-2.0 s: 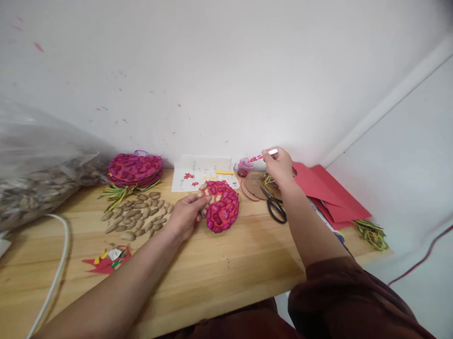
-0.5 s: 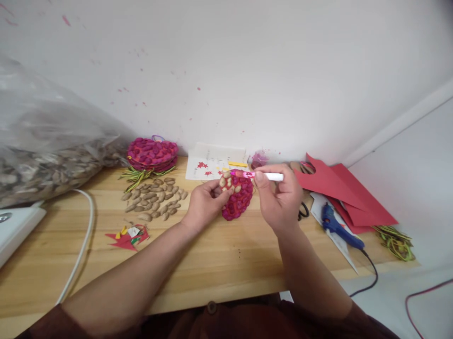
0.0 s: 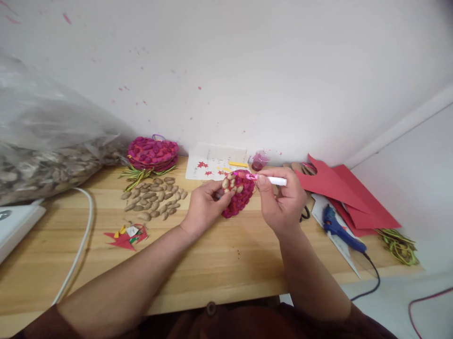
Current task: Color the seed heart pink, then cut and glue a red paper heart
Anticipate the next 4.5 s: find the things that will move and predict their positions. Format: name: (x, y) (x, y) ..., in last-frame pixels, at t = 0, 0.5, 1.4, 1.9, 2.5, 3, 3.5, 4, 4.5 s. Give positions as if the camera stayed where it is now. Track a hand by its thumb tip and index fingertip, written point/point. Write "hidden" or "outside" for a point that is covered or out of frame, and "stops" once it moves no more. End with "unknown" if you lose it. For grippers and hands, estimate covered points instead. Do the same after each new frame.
pink painted seed ornament: (238, 193) (238, 192) (239, 197) (238, 194) (238, 194) (239, 193) (237, 190) (236, 184) (237, 182)
white-handled paintbrush: (260, 178) (259, 183) (256, 183) (259, 179) (260, 181) (263, 181) (264, 177) (268, 178) (272, 176)
left hand: (235, 192)/(234, 193) (236, 191)/(232, 195) (239, 190)/(233, 194) (238, 189)/(231, 194) (238, 189)/(231, 194) (237, 190)/(232, 193) (232, 189)/(231, 191) (228, 187)/(230, 182) (228, 187)/(231, 181)
right hand: (261, 178)/(262, 176) (259, 184)/(258, 181) (253, 184)/(251, 180) (256, 182)/(255, 178) (256, 182)/(256, 178) (260, 182)/(260, 178) (265, 179)/(264, 175) (269, 180)/(270, 176) (275, 175)/(274, 174)

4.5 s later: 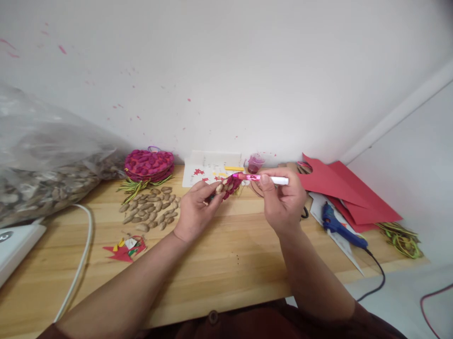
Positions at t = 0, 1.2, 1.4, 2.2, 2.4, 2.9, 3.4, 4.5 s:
white-handled paintbrush: (261, 179) (258, 181) (259, 180) (254, 185) (250, 189) (244, 192) (248, 190) (254, 186)
right hand: (264, 178)/(264, 176) (259, 183)/(258, 180) (260, 181)/(260, 179) (253, 188)/(252, 185) (250, 190)/(248, 187) (244, 194)/(241, 192) (247, 193)/(244, 189) (253, 189)/(252, 185)

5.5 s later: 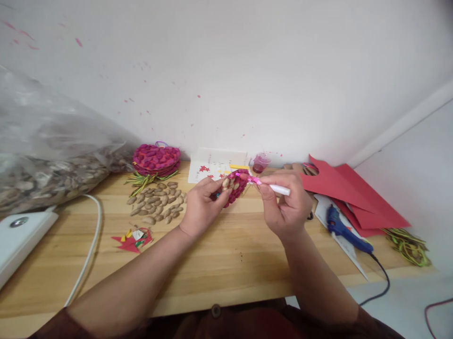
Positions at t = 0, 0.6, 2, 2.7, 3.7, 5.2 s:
pink painted seed ornament: (236, 186) (236, 190) (238, 199) stops
white-handled paintbrush: (264, 184) (259, 184) (253, 186) (252, 186) (256, 183) (258, 181)
left hand: (227, 190)/(231, 190) (229, 191)/(232, 191) (238, 192)/(231, 197) stops
right hand: (261, 188)/(261, 182) (258, 188)/(257, 183) (251, 189)/(248, 186) (251, 188)/(247, 184) (252, 186)/(250, 182) (256, 183)/(254, 180)

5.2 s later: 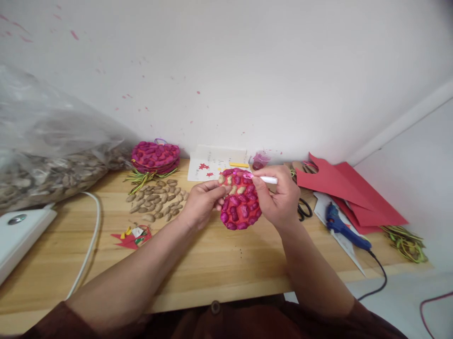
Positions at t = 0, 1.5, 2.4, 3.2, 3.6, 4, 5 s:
pink painted seed ornament: (240, 199) (237, 196) (235, 190) stops
white-handled paintbrush: (258, 178) (255, 179) (258, 177) (255, 179) (249, 184) stops
right hand: (256, 180)/(254, 177) (254, 181)/(253, 178) (258, 178)/(258, 175) (255, 181)/(253, 178) (248, 186)/(245, 184) stops

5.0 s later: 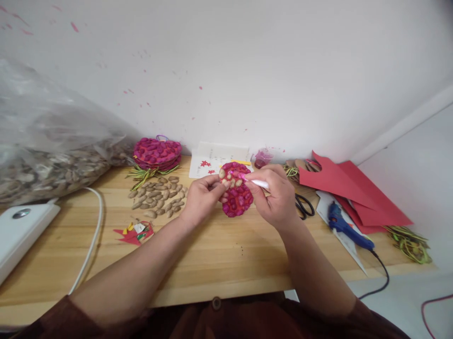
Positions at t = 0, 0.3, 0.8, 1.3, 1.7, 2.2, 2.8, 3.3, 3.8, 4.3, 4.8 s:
white-handled paintbrush: (250, 180) (250, 180) (248, 181) (249, 182) (253, 179) (253, 178) (259, 175) stops
right hand: (250, 183)/(246, 180) (249, 182)/(246, 180) (248, 185)/(244, 182) (248, 185)/(244, 184) (251, 182)/(248, 179) (253, 181)/(250, 179) (257, 178)/(254, 175) stops

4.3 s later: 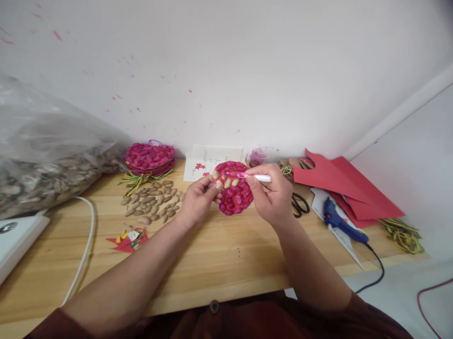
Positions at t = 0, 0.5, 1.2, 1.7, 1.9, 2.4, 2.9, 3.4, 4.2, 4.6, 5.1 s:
pink painted seed ornament: (233, 187) (233, 189) (228, 190) (229, 191) (228, 190) (230, 191) (235, 194) (242, 197) stops
white-handled paintbrush: (251, 176) (249, 176) (272, 162) (266, 148) (263, 150) (268, 149) (264, 162) (259, 177) (260, 177) (258, 179) (257, 180)
right hand: (251, 178)/(248, 175) (249, 179)/(246, 176) (273, 157)/(273, 161) (264, 146)/(265, 150) (260, 149)/(263, 152) (268, 146)/(269, 150) (266, 156)/(266, 161) (260, 175)/(259, 174) stops

